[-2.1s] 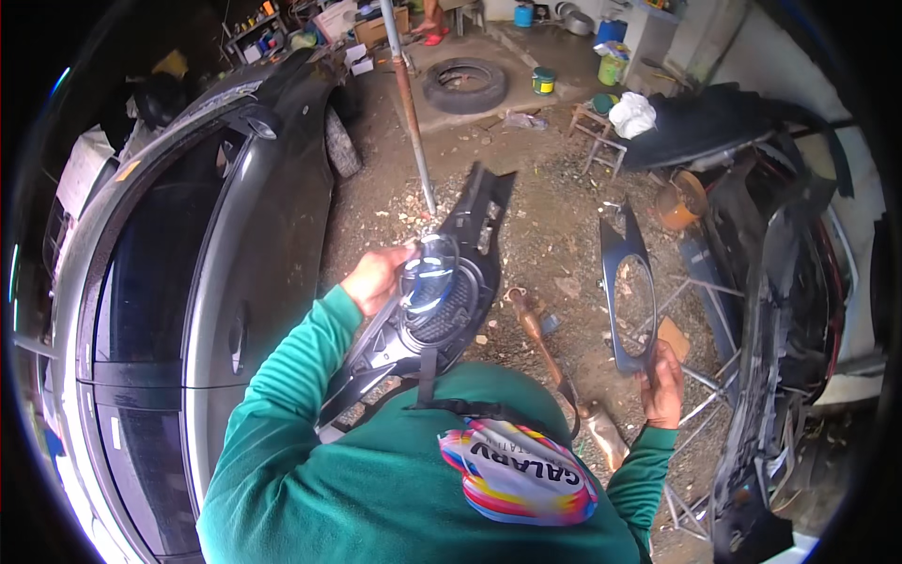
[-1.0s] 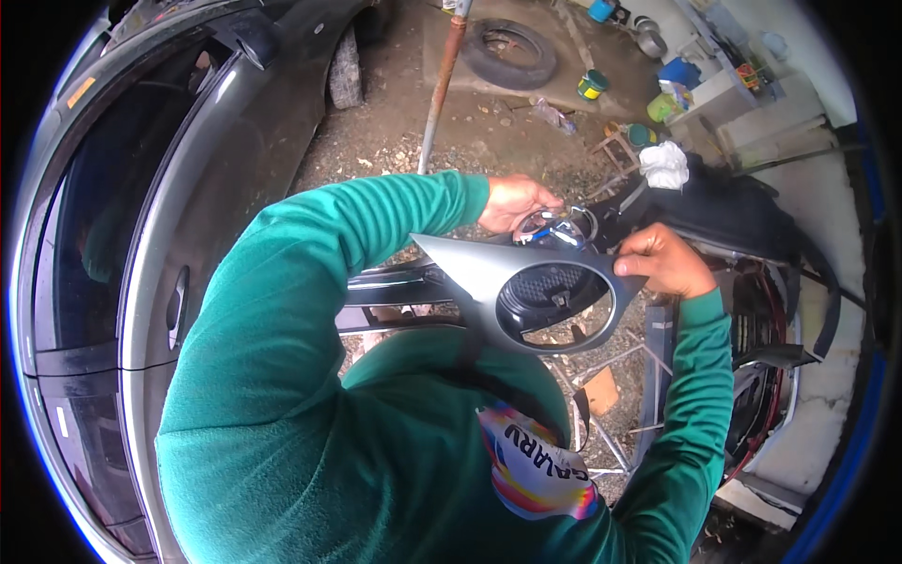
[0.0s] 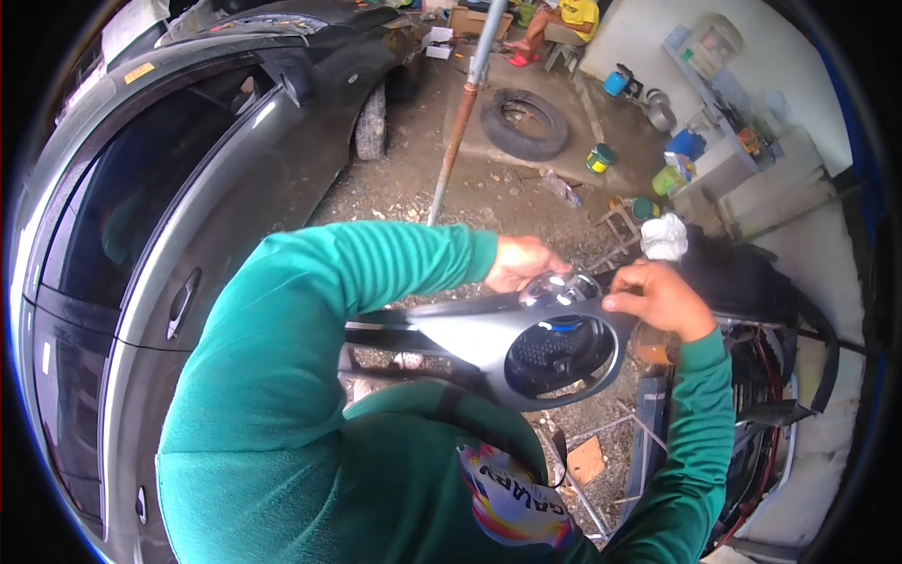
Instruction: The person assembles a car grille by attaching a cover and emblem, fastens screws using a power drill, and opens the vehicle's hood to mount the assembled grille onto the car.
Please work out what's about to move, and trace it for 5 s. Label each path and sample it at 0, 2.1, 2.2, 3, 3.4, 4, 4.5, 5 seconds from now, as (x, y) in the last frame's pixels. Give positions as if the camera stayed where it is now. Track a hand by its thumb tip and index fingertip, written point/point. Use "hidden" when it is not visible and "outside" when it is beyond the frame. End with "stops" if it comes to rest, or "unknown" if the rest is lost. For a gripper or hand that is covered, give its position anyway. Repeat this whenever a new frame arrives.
black car grille: (552, 345) (534, 354) (536, 354) (564, 377) (597, 287) (604, 182) (634, 147) (623, 125)
gray grille cover with oval opening: (547, 352) (670, 411) (672, 412) (692, 436) (692, 290) (672, 169) (689, 124) (663, 101)
chrome ring emblem: (561, 292) (556, 310) (556, 310) (588, 349) (624, 273) (622, 170) (641, 135) (626, 114)
left hand: (574, 264)/(572, 280) (565, 279)/(570, 297) (563, 279)/(569, 298) (602, 328)/(606, 327) (646, 247)/(637, 262) (627, 148)/(624, 156) (639, 115)/(634, 120) (619, 95)/(615, 98)
right hand: (605, 304)/(620, 297) (649, 386)/(652, 366) (651, 387)/(654, 367) (673, 410)/(663, 383) (662, 276)/(642, 260) (668, 177)/(651, 172) (663, 96)/(666, 95) (631, 76)/(632, 75)

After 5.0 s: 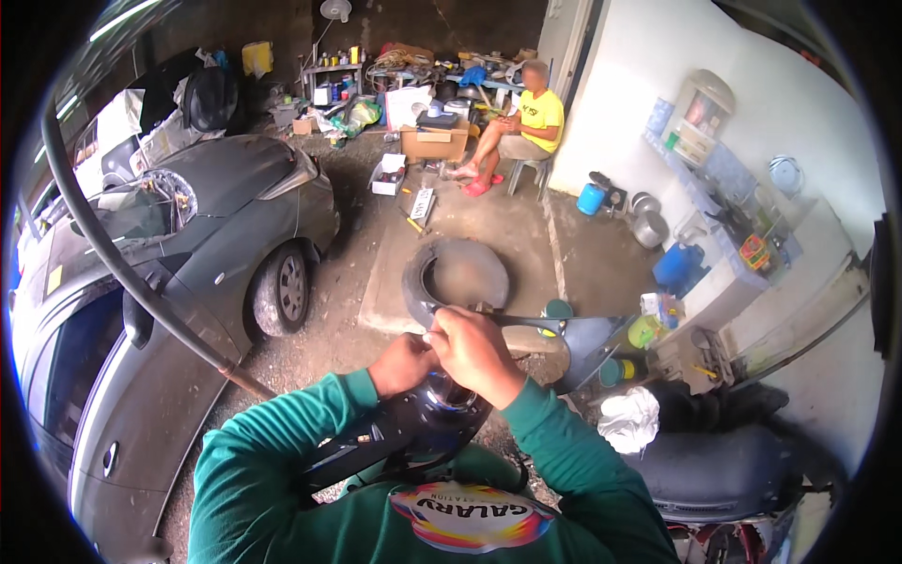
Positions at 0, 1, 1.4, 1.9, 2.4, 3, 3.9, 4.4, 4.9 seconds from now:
gray grille cover with oval opening: (536, 350) (520, 339) (528, 348) (538, 354) (518, 352) (518, 364) stops
chrome ring emblem: (451, 388) (431, 386) (438, 392) (446, 394) (449, 389) (455, 391) (451, 388) stops
right hand: (433, 332)/(442, 326) (415, 332)/(427, 325) (428, 333)/(436, 329) (440, 333)/(446, 330) (509, 282)/(506, 279) (490, 320)/(504, 317) (494, 319)/(501, 312) (493, 318)/(503, 313) (489, 322)/(498, 318)

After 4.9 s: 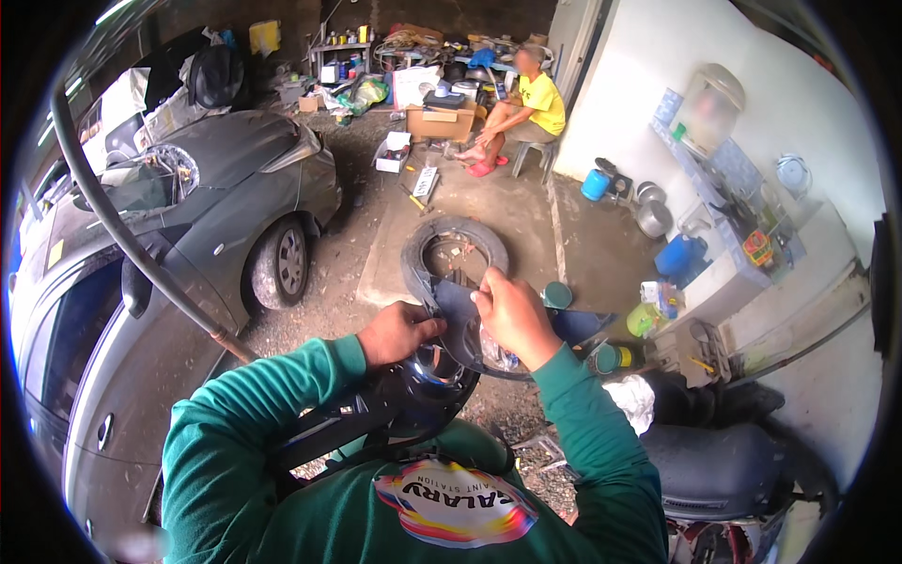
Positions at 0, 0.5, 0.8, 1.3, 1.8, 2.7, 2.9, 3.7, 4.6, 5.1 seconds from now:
black car grille: (416, 391) (415, 397) (412, 387) (416, 395) (414, 397) (453, 401) (458, 399) (418, 289) (335, 181) (354, 115)
gray grille cover with oval opening: (505, 336) (508, 336) (508, 329) (508, 336) (504, 334) (537, 344) (538, 339) (481, 241) (374, 145) (390, 91)
chrome ring emblem: (435, 361) (438, 364) (431, 358) (437, 363) (435, 363) (476, 368) (477, 364) (434, 262) (342, 167) (358, 110)
left hand: (441, 324)/(435, 327) (439, 325)/(435, 327) (433, 318)/(425, 323) (443, 323)/(434, 327) (439, 321)/(432, 324) (480, 328)/(469, 332) (481, 325)/(470, 330) (435, 228)/(428, 240) (339, 148)/(335, 160) (357, 97)/(352, 107)
right hand: (480, 290)/(489, 287) (531, 266)/(528, 264) (574, 286)/(583, 295) (548, 304)/(559, 301) (548, 308)/(561, 310) (575, 316)/(587, 321) (572, 313)/(584, 318) (521, 227)/(519, 220) (393, 119)/(393, 121) (420, 76)/(424, 78)

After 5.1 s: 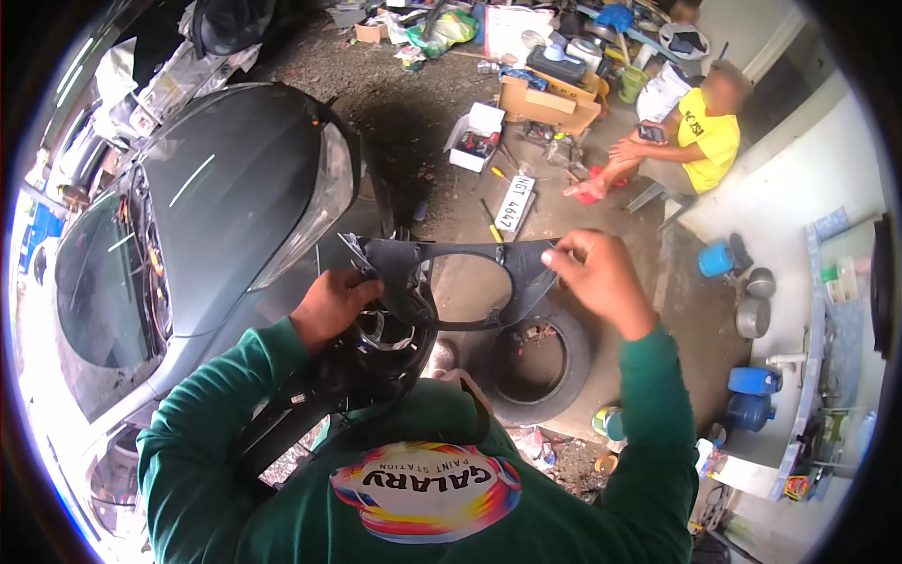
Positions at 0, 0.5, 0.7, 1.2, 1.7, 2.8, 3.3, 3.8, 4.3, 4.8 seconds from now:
black car grille: (374, 362) (438, 249) (454, 198) (452, 111) (488, 97) (504, 97) (504, 116) (509, 116) (512, 113) (511, 106)
gray grille cover with oval opening: (465, 282) (538, 199) (549, 152) (524, 67) (527, 54) (549, 62) (549, 84) (555, 91) (562, 85) (573, 92)
chrome ring emblem: (385, 327) (458, 220) (475, 170) (461, 91) (480, 79) (503, 79) (508, 104) (512, 105) stops
left hand: (379, 284)/(372, 290) (460, 177)/(450, 189) (478, 129)/(471, 141) (456, 61)/(456, 75) (466, 52)/(463, 65) (493, 50)/(482, 63) (496, 80)/(487, 93) (503, 82)/(493, 96) (504, 83)/(494, 97) (510, 80)/(501, 92)
right hand: (556, 251)/(564, 251) (616, 203)/(632, 208) (623, 154)/(636, 159) (580, 62)/(592, 61) (589, 42)/(593, 42) (609, 61)/(608, 60) (613, 81)/(614, 82) (610, 91)/(611, 90) (616, 85)/(617, 81) (628, 95)/(619, 93)

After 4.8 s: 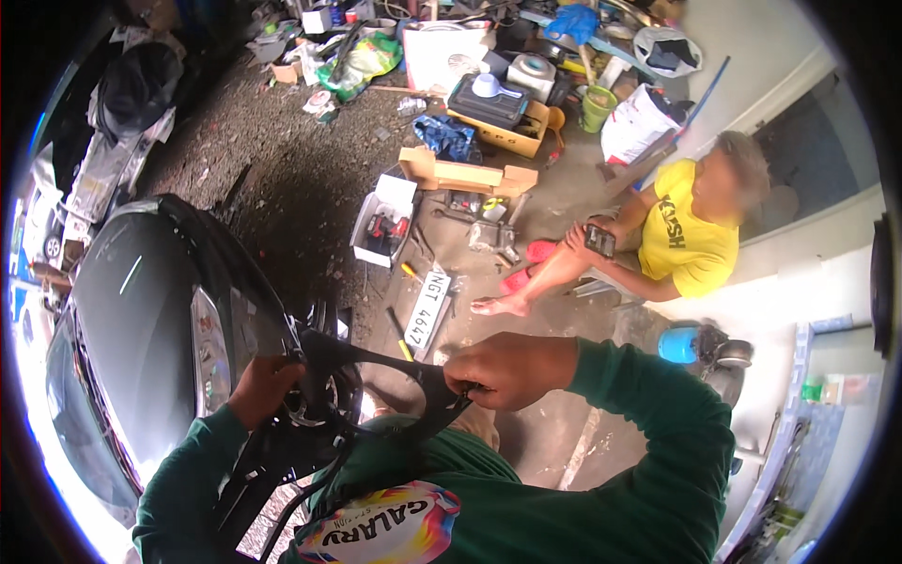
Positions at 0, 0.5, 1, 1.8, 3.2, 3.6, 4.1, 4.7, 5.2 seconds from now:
black car grille: (300, 427) (310, 425) (317, 430) (309, 389) (338, 356) (352, 341) (357, 337) (391, 298) (429, 280)
gray grille cover with oval opening: (383, 388) (401, 382) (389, 369) (311, 311) (329, 288) (323, 291) (308, 306) (307, 337) (370, 353)
chrome ring emblem: (310, 402) (321, 397) (320, 402) (296, 369) (328, 352) (339, 340) (329, 345) (308, 371) (366, 376)
left hand: (299, 366)/(298, 371) (307, 360)/(305, 367) (307, 366)/(305, 372) (268, 386)/(278, 390) (317, 333)/(329, 338) (326, 329)/(338, 328) (311, 340)/(320, 336) (294, 368)/(292, 360) (359, 358)/(359, 365)
right hand: (478, 395)/(466, 385) (482, 397)/(476, 381) (470, 379)/(479, 365) (418, 380)/(428, 388) (389, 344)/(392, 353) (367, 327)/(360, 330) (371, 308)/(363, 313) (404, 271)/(396, 271) (447, 263)/(440, 253)

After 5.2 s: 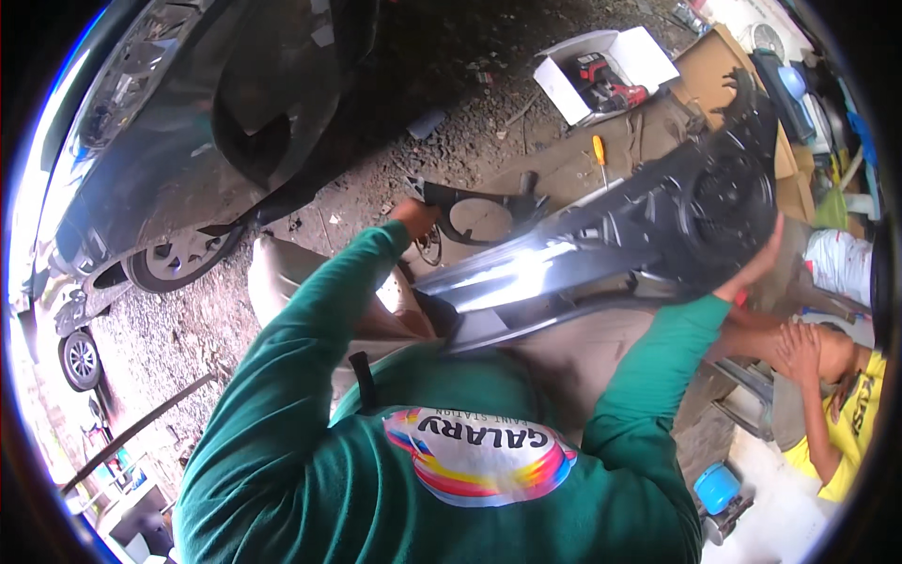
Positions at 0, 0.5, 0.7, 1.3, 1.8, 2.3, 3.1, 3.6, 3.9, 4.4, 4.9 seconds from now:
black car grille: (705, 204) (686, 179) (580, 168) (374, 283) (358, 285) (370, 253) (388, 237) (391, 233) (370, 238) (413, 240) (423, 195)
gray grille cover with oval opening: (479, 216) (516, 230) (516, 230) (516, 230) (488, 238) (568, 166) (623, 199) (605, 167) (528, 199) (434, 170) (425, 179)
chrome ring emblem: (426, 244) (392, 225) (324, 177) (350, 277) (335, 286) (341, 254) (371, 236) (374, 226) hidden hidden hidden
left hand: (440, 209)/(429, 218) (419, 194)/(420, 196) (325, 161)/(344, 153) (326, 229)/(354, 236) (305, 249)/(317, 250) (314, 219)/(321, 222) (350, 225)/(352, 225) (352, 208)/(370, 208) (342, 195)/(347, 192) (426, 158)/(425, 156) (379, 129)/(413, 149)
right hand: (776, 218)/(762, 190) (750, 202)/(729, 158) (677, 175)/(633, 131) (469, 206)/(429, 216) (529, 229)/(541, 208) (644, 188)/(648, 179) (713, 293)/(727, 273) (623, 260)/(616, 254) (557, 283)/(547, 284) (422, 290)/(469, 226) (404, 268)/(424, 238)

